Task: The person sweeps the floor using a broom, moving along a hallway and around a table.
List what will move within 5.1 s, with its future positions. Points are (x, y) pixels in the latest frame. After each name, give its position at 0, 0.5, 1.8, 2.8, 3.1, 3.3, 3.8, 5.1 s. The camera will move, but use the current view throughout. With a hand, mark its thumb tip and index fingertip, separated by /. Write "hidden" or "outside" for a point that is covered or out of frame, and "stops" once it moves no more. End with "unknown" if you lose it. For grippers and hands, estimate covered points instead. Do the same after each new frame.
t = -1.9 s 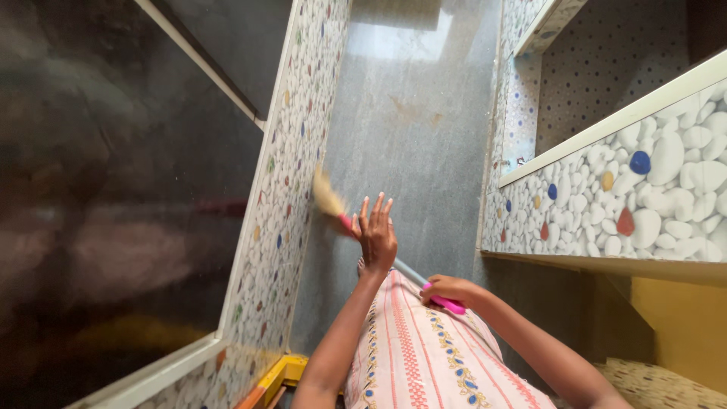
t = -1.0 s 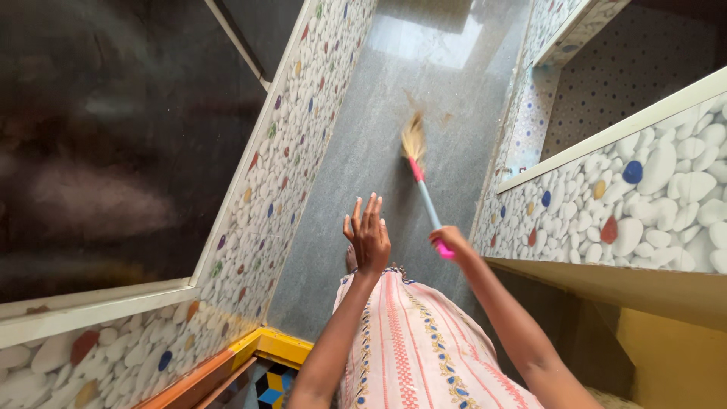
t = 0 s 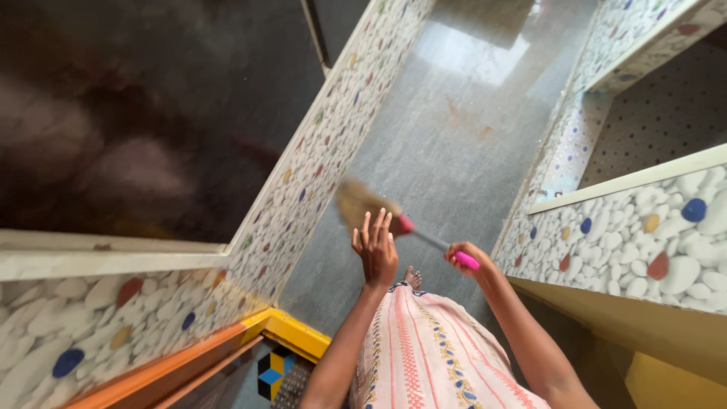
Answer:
grass broom with pink and grey handle: (407, 227) (393, 202) (369, 220) (407, 192) (400, 197) (439, 186) (399, 172) (441, 136)
left hand: (389, 235)/(388, 214) (369, 239)/(367, 219) (360, 254)/(360, 233) (408, 233)/(412, 212) (415, 225)/(421, 202) (409, 226)/(415, 204) (424, 213)/(431, 192) (414, 153)/(421, 131)
right hand: (443, 248)/(442, 254) (430, 283)/(435, 276) (399, 293)/(398, 282) (435, 262)/(435, 258) (426, 239)/(424, 243) (446, 228)/(445, 232) (420, 230)/(419, 228) (442, 181)/(439, 183)

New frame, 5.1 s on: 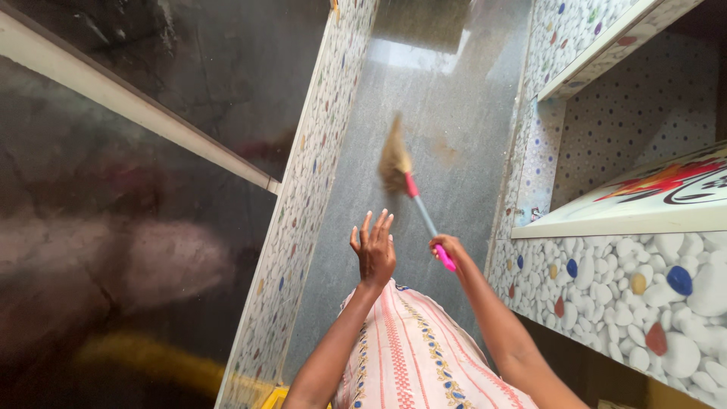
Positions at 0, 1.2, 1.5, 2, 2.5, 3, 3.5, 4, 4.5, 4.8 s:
grass broom with pink and grey handle: (413, 192) (395, 218) (397, 270) (429, 271) (425, 366) (453, 279) (430, 330) (457, 255) (445, 357) (430, 303)
left hand: (390, 238)/(391, 216) (408, 268)/(410, 246) (424, 295)/(427, 274) (419, 345)/(422, 324) (433, 358)/(439, 339) (422, 355)/(424, 337) (418, 328)/(423, 308) (409, 314)/(417, 295) (411, 310)/(421, 293) (400, 307)/(411, 288)
right hand: (426, 238)/(425, 241) (435, 298)/(431, 289) (445, 323)/(442, 325) (468, 361)/(463, 335) (479, 401)/(477, 403) (478, 356)/(479, 334) (473, 395)/(471, 392) (465, 336)/(466, 329) (443, 367)/(442, 369) (421, 307)/(417, 309)

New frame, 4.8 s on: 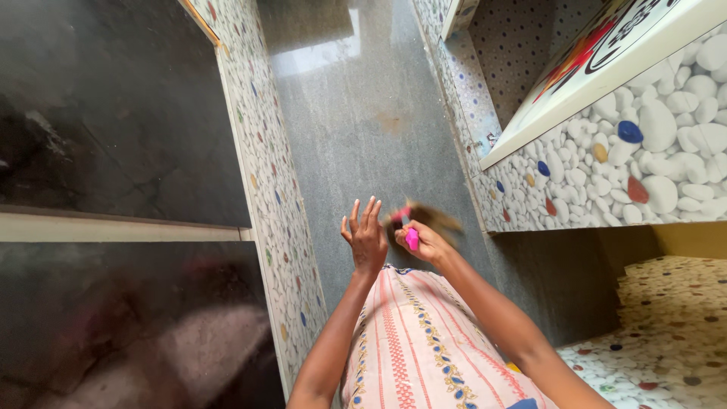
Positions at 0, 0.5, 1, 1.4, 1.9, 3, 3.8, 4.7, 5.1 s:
grass broom with pink and grey handle: (409, 218) (422, 193) (425, 217) (406, 142) (404, 174) (417, 114) (423, 99) (418, 109) (409, 145)
left hand: (379, 224)/(378, 202) (375, 214)/(378, 192) (373, 209)/(379, 188) (366, 202)/(371, 182) (359, 194)/(362, 172) (383, 155)/(382, 133) (392, 155)/(391, 133) stops
right hand: (403, 225)/(401, 229) (426, 249)/(428, 253) (411, 216)/(415, 215) (402, 208)/(402, 209) (383, 209)/(390, 213) (424, 169)/(425, 175) (431, 159)/(432, 162) (418, 158)/(423, 162) (406, 167)/(410, 169)

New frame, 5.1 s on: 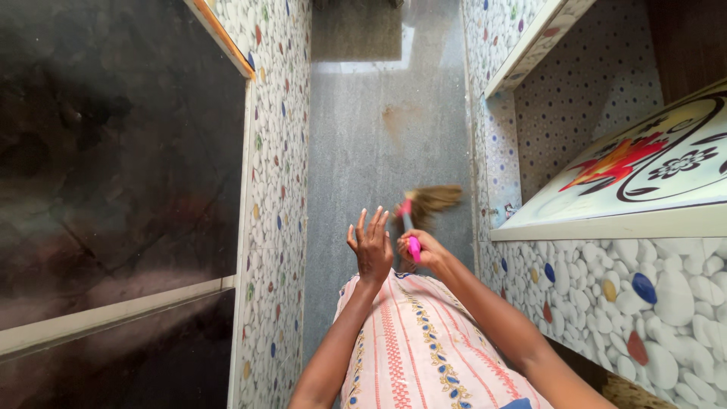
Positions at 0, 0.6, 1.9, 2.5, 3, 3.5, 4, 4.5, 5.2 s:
grass broom with pink and grey handle: (409, 211) (366, 194) (360, 212) (387, 159) (384, 186) (372, 156) (400, 169) (382, 168) (433, 191)
left hand: (385, 235)/(386, 213) (380, 232)/(380, 212) (394, 222)/(392, 204) (399, 218)/(397, 200) (402, 213)/(399, 195) (400, 195)/(398, 178) (394, 184)/(393, 166) (407, 192)/(407, 175) (414, 233)/(413, 215)
right hand: (400, 233)/(404, 237) (402, 265)/(405, 269) (406, 247)/(407, 251) (424, 227)/(423, 221) (415, 224)/(418, 228) (407, 219)/(405, 215) (433, 211)/(434, 214) (431, 239)/(428, 228) (450, 243)/(453, 246)

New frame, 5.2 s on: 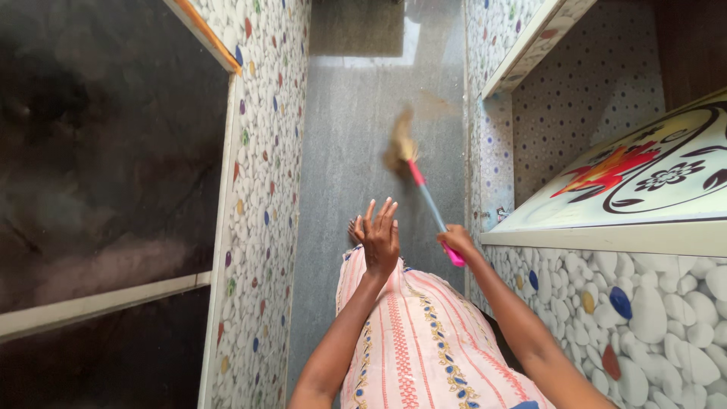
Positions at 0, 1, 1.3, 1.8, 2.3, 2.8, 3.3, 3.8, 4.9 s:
grass broom with pink and grey handle: (420, 183) (426, 216) (421, 205) (423, 231) (431, 173) (400, 181) (400, 138) (393, 145) (413, 105)
left hand: (395, 223)/(394, 205) (370, 238)/(370, 220) (380, 245)/(381, 227) (392, 223)/(393, 203) (397, 181)/(402, 161) (372, 148)/(380, 127) (354, 129)/(364, 109) (357, 124)/(368, 103) (373, 101)/(383, 80)
right hand: (434, 237)/(437, 239) (461, 274)/(461, 270) (456, 287)/(460, 264) (460, 288)/(460, 287) (457, 242)/(450, 238) (388, 188)/(388, 186) (382, 196)/(385, 203) (371, 162)/(376, 170) (391, 128)/(392, 132)

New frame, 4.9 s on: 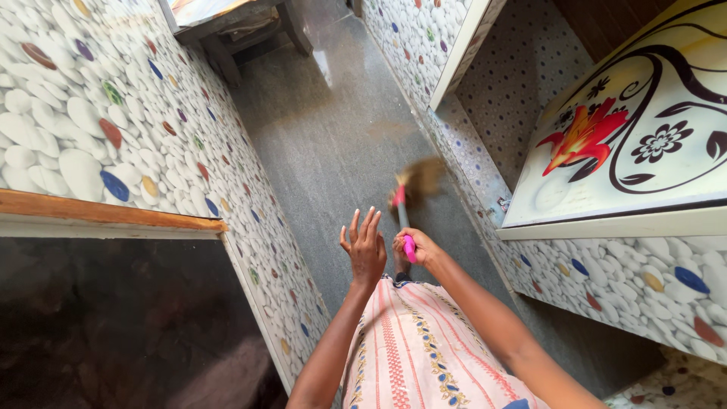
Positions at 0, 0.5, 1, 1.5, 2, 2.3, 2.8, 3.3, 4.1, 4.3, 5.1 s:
grass broom with pink and grey handle: (403, 201) (437, 186) (406, 175) (421, 188) (419, 179) (420, 202) (372, 189) (358, 257) (350, 204) (339, 240) (334, 202)
left hand: (378, 235)/(378, 214) (379, 228)/(376, 208) (381, 230)/(379, 209) (381, 229)/(378, 208) (385, 231)/(381, 211) (388, 232)/(382, 212) (380, 238)/(372, 220) (378, 239)/(370, 223) (374, 238)/(366, 222) (375, 236)/(367, 219) (362, 239)/(352, 223)
right hand: (396, 232)/(399, 235) (434, 248)/(435, 252) (415, 225)/(416, 232) (416, 237)/(421, 239) (434, 243)/(436, 246) (418, 244)/(425, 247) (408, 253)/(411, 254) (411, 276)/(414, 276) (417, 255)/(415, 255) (395, 260)/(396, 265) (389, 246)/(391, 245)

